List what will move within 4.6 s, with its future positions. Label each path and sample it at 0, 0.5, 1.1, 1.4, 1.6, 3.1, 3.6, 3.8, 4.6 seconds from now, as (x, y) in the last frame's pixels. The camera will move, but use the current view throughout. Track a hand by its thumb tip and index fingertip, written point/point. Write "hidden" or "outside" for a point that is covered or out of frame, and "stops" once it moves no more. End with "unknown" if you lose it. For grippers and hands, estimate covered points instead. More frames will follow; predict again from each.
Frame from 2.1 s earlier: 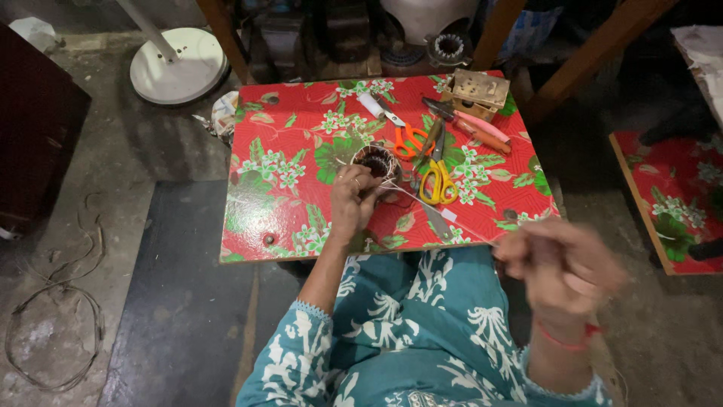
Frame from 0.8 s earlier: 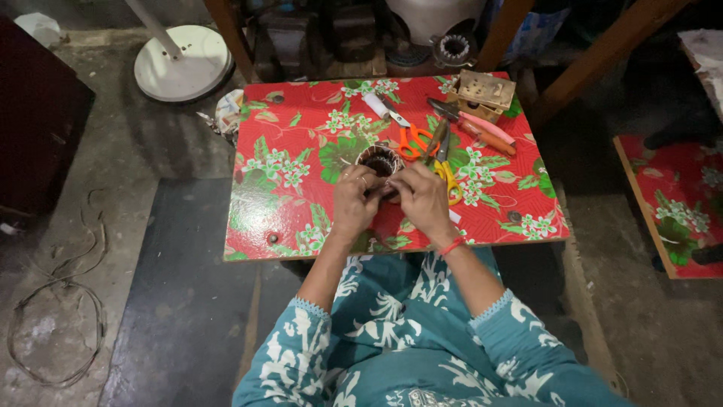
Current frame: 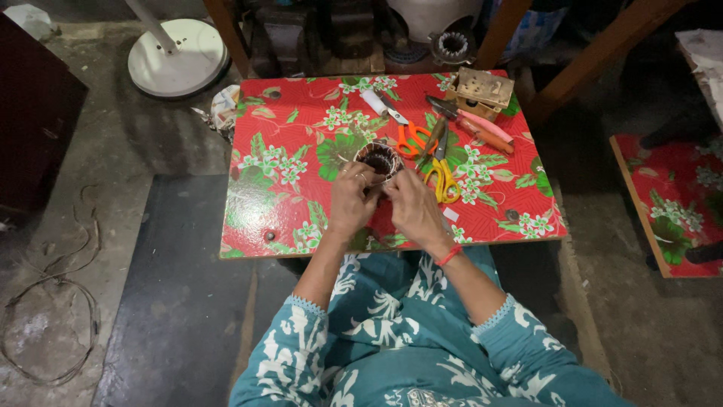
right hand: (391, 189)/(396, 188) (388, 205)/(399, 193) (408, 169)/(400, 183) (393, 169)/(389, 180) (406, 161)/(400, 172) (392, 210)/(397, 208) (392, 176)/(403, 171) (391, 171)/(404, 166) (386, 205)/(395, 210)

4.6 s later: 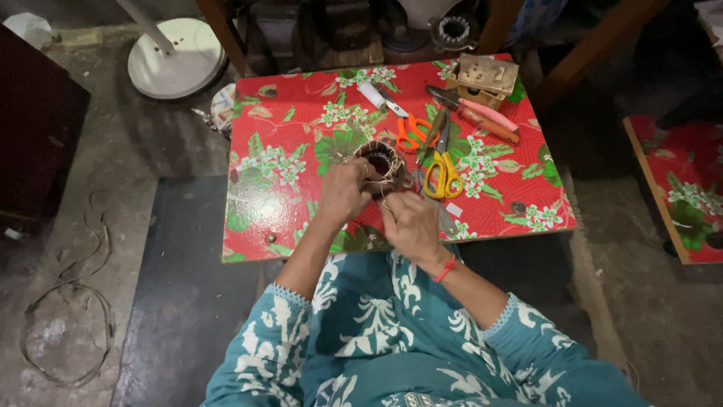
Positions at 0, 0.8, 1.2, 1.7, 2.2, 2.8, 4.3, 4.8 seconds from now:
white binding thread: (383, 194) (386, 192) (380, 204) (397, 180) (386, 168) (384, 169) (441, 193) (433, 175)
left hand: (366, 188)/(374, 177) (378, 184)/(377, 176) (378, 178)/(370, 185) (371, 182)/(371, 186) (375, 179)/(370, 181) (374, 184)/(373, 182) (372, 180)/(368, 178) (366, 183)/(368, 182)
right hand: (380, 205)/(390, 210) (387, 209)/(389, 211) (380, 236)/(381, 227) (436, 170)/(454, 149) (393, 177)/(381, 163) (387, 176)/(381, 167) (517, 201)/(512, 202) (486, 164)/(490, 161)

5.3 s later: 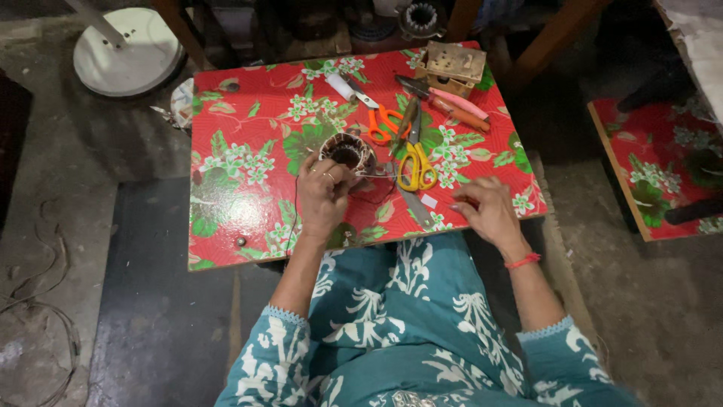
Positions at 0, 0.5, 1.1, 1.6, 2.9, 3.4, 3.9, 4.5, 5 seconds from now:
white binding thread: (401, 184) (396, 181) (403, 185) (394, 177) (375, 177) (371, 180) (362, 171) stops
right hand: (454, 207)/(458, 197) (456, 202)/(459, 200) (460, 207)/(466, 202) (439, 182)/(444, 177) (395, 181)/(396, 177) (386, 178)/(386, 172) (372, 170)/(366, 158) (372, 173)/(351, 169) (363, 162)/(349, 161)

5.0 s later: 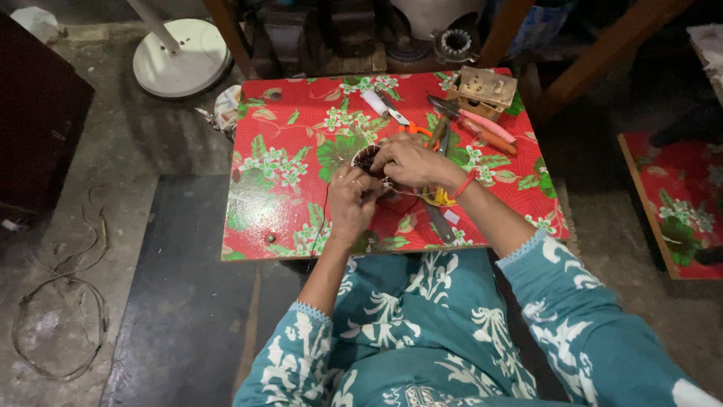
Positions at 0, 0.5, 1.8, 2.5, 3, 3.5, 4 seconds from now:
white binding thread: (389, 184) (411, 156) (390, 178) (387, 194) (390, 189) (393, 192) (397, 192)
right hand: (391, 172)/(377, 170) (463, 129)/(446, 105) (405, 198)/(404, 170) (390, 207)/(394, 182) (395, 202)/(401, 188) (404, 204)/(399, 198) (421, 198)/(409, 187)

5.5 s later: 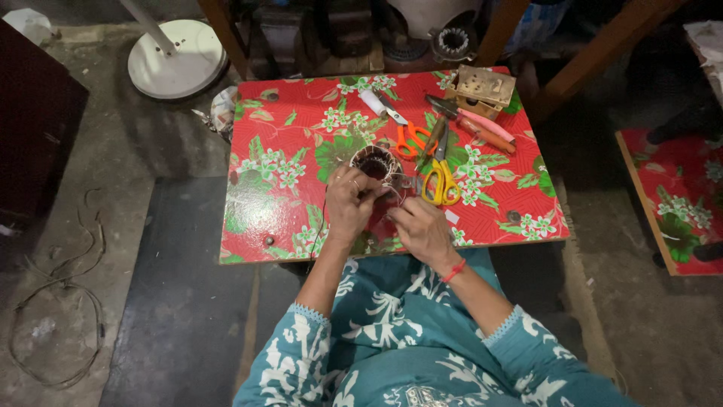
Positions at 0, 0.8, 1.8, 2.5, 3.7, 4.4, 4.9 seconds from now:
white binding thread: (394, 194) (406, 188) (410, 179) (404, 178) (472, 208) (390, 185) (384, 179)
right hand: (395, 220)/(393, 213) (441, 180)/(438, 183) (452, 165)/(453, 170) (438, 159)/(440, 161) (569, 234)/(569, 243) (398, 193)/(400, 186) (400, 165)/(394, 170)

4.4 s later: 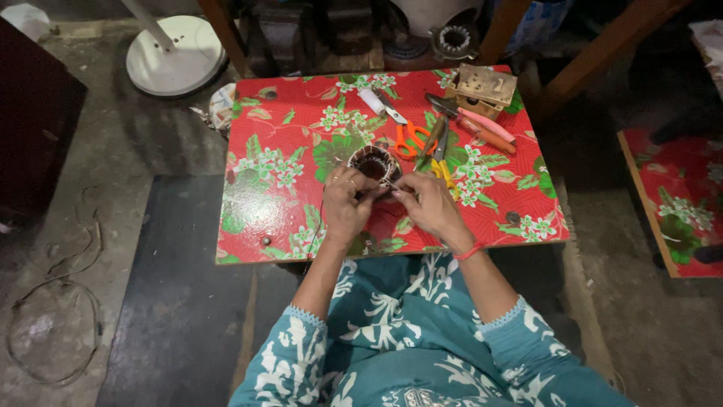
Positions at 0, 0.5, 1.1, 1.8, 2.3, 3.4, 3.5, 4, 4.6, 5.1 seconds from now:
white binding thread: (389, 185) (382, 180) (367, 163) (366, 157) (390, 181) (386, 185) (386, 185) (387, 195) (390, 183) (387, 181)
right hand: (396, 194)/(399, 186) (398, 165)/(392, 171) (366, 157)/(368, 169) (371, 155)/(375, 169) (394, 181)/(389, 193) (386, 175)/(398, 183) (383, 174)/(397, 176) (389, 209)/(400, 212) (395, 180)/(409, 177) (390, 176)/(401, 170)

